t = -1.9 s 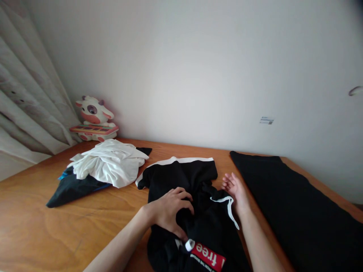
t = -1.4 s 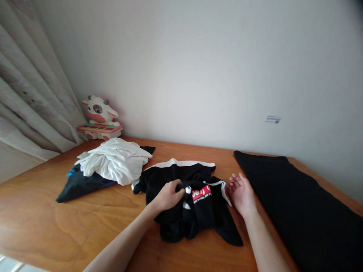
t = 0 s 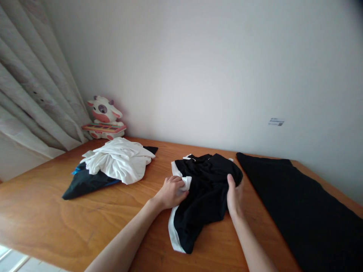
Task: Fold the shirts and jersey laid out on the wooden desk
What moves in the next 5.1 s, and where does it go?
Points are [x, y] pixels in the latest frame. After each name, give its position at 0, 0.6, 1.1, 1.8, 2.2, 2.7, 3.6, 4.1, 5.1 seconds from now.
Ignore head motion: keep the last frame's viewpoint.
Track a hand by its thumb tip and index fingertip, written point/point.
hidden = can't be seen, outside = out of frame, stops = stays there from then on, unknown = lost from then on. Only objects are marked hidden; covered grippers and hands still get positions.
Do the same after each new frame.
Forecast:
black T-shirt with white trim and red logo: [203, 193] [203, 205] [206, 209] [206, 208] [206, 209] [206, 204] [209, 207] [208, 207] [207, 210]
left hand: [188, 193]/[184, 193] [183, 175]/[183, 172] [185, 184]/[185, 179] [192, 188]/[187, 190] [190, 189]/[189, 178] [175, 171]/[175, 166] [178, 179]/[177, 184] [186, 180]/[188, 180] [162, 159]/[162, 166]
right hand: [228, 176]/[233, 172] [211, 192]/[208, 184] [215, 190]/[207, 185] [210, 187]/[210, 183] [217, 181]/[215, 178] [256, 180]/[247, 175] [255, 185]/[271, 191] [232, 178]/[235, 177] [212, 182]/[214, 187]

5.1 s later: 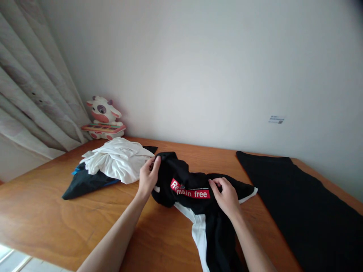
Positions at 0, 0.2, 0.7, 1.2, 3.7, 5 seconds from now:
left hand: [160, 158]/[161, 165] [143, 156]/[148, 164] [177, 181]/[174, 180] [154, 161]/[151, 159] unknown
right hand: [210, 180]/[212, 185] [225, 175]/[225, 178] [217, 180]/[219, 182] [221, 181]/[217, 183] [223, 187]/[218, 182] [242, 185]/[237, 182]

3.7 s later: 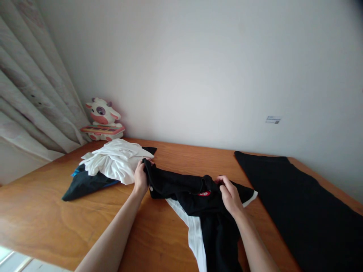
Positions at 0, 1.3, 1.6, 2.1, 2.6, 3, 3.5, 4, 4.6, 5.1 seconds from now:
black T-shirt with white trim and red logo: [203, 207] [202, 209] [202, 210] [201, 198] [200, 205] [199, 208] stops
right hand: [221, 186]/[216, 182] [240, 185]/[235, 182] [251, 185]/[242, 178] [241, 175]/[236, 173] [227, 180]/[229, 193] [219, 182]/[224, 187] [235, 176]/[231, 178] [224, 180]/[222, 184] [226, 181]/[224, 182] [222, 187]/[223, 190]

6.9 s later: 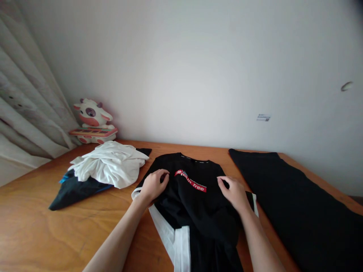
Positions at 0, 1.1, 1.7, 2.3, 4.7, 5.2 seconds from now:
black T-shirt with white trim and red logo: [196, 209] [192, 198] [193, 196] [193, 194] [186, 210] [188, 203]
left hand: [168, 175]/[169, 173] [172, 170]/[170, 163] [172, 168]/[169, 161] [177, 179]/[180, 178] [148, 207]/[148, 195] [162, 185]/[163, 177]
right hand: [219, 179]/[216, 179] [214, 166]/[212, 162] [203, 176]/[208, 170] [205, 174]/[209, 166] unknown

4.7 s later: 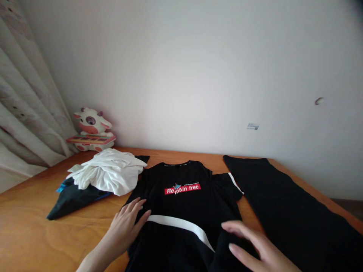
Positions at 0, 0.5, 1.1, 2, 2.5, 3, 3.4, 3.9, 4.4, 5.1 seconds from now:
black T-shirt with white trim and red logo: [184, 215] [187, 209] [186, 207] [191, 208] [191, 205] [194, 205] [198, 206] [200, 208] [197, 207] [196, 207]
left hand: [148, 213]/[148, 202] [162, 191]/[163, 184] [157, 189]/[159, 184] [148, 184]/[147, 180] [146, 182]/[146, 183] [152, 154]/[151, 159] [173, 189]/[172, 181] [155, 220]/[152, 221] [153, 204]/[159, 188] [145, 200]/[149, 195]

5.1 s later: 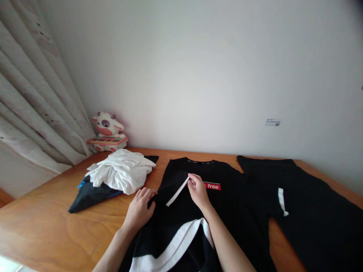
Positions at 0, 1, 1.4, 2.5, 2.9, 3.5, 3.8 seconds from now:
left hand: [152, 200]/[156, 195] [146, 202]/[149, 196] [146, 208]/[152, 205] [175, 171]/[179, 169] [173, 165]/[179, 164] [178, 173]/[179, 167] [178, 174]/[177, 166]
right hand: [188, 180]/[186, 174] [184, 180]/[183, 176] [189, 178]/[190, 180] [192, 184]/[195, 182] [192, 183]/[191, 182] [192, 185]/[194, 178] [192, 186]/[195, 180]

